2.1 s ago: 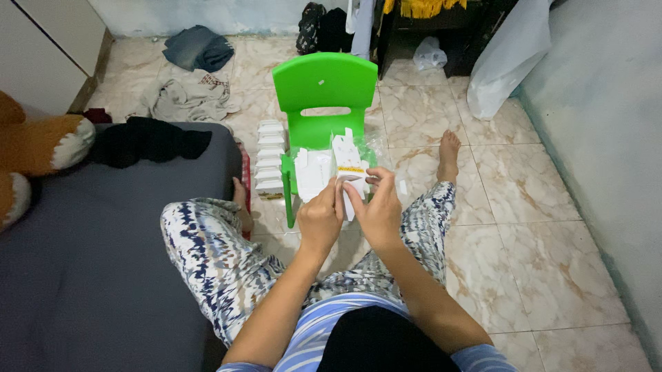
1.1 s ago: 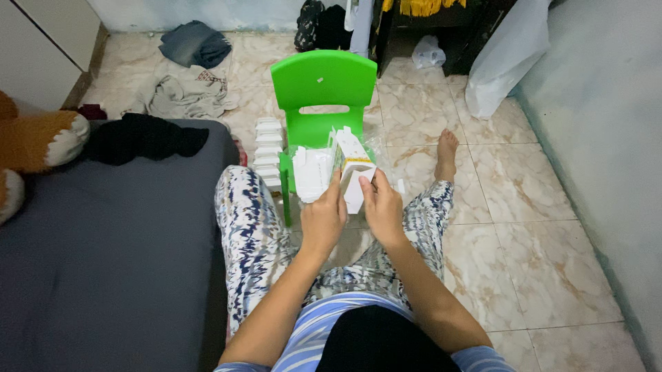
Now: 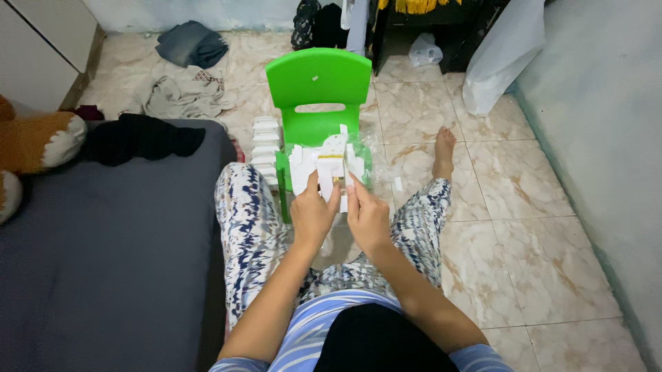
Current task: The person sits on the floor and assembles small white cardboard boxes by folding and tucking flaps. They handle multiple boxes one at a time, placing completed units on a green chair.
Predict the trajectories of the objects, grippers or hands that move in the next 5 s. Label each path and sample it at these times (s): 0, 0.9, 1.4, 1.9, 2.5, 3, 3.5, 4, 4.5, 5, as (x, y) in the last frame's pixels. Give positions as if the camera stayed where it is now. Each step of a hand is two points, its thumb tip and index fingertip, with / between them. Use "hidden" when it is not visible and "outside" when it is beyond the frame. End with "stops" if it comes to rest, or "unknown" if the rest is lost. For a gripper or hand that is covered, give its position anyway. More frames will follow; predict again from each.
white printed cardboard gable box: (333, 172) (337, 178) (337, 185) (347, 153) (338, 163) (327, 172) (340, 185) (348, 195) (341, 197) (339, 198)
left hand: (338, 184)/(318, 168) (333, 197)/(333, 179) (334, 195)/(301, 174) (320, 197)/(314, 166) (318, 184)/(307, 165) (310, 184)/(308, 174) (322, 193)/(321, 183) (331, 201)/(329, 190) (322, 191)/(320, 184) (305, 182)/(307, 190)
right hand: (351, 189)/(350, 173) (355, 189)/(360, 172) (367, 183)/(368, 172) (391, 177)/(383, 159) (376, 178)/(370, 171) (369, 184)/(367, 183) (376, 175)/(374, 187) (383, 172)/(379, 180) (356, 192)/(359, 181) (357, 188)/(358, 181)

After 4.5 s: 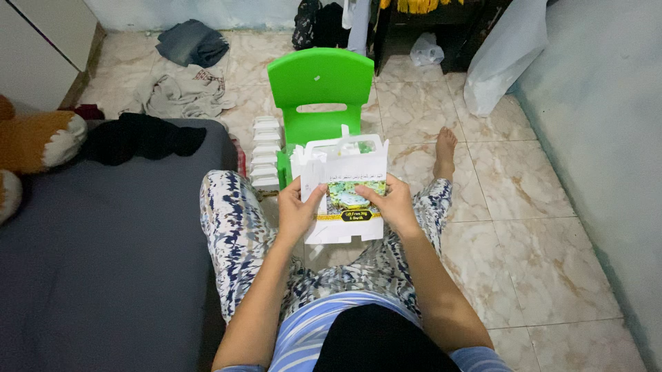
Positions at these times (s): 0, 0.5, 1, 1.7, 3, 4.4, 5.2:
white printed cardboard gable box: (344, 193) (343, 194) (340, 198) (345, 172) (321, 178) (328, 210) (320, 216)
left hand: (325, 187)/(324, 180) (309, 177)/(310, 186) (308, 174)/(311, 175) (324, 183)/(325, 180) (330, 205)/(318, 188) (312, 187)/(292, 181) (301, 196)/(301, 202)
right hand: (360, 188)/(362, 177) (360, 184)/(361, 177) (357, 185)/(359, 178) (370, 181)/(364, 179) (343, 200)/(336, 185) (326, 222)/(327, 206) (333, 215)/(332, 210)

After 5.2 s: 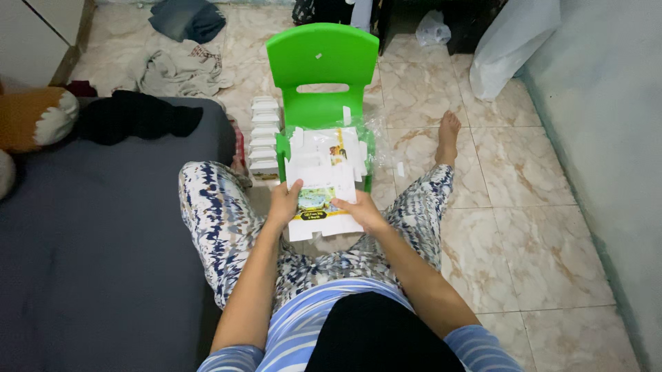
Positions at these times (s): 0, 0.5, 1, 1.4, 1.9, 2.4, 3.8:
white printed cardboard gable box: (321, 202) (324, 206) (329, 206) (342, 166) (337, 163) (333, 149) (324, 141)
left hand: (301, 181)/(301, 186) (313, 196)/(312, 183) (308, 179)/(316, 183) (325, 189)/(328, 182) (321, 177)/(321, 170) (315, 160)/(312, 156) (317, 139)/(303, 121)
right hand: (334, 201)/(333, 196) (341, 198)/(338, 195) (352, 184)/(350, 186) (375, 172)/(373, 170) (355, 140)/(365, 110) (350, 127)/(351, 123) (318, 141)/(321, 143)

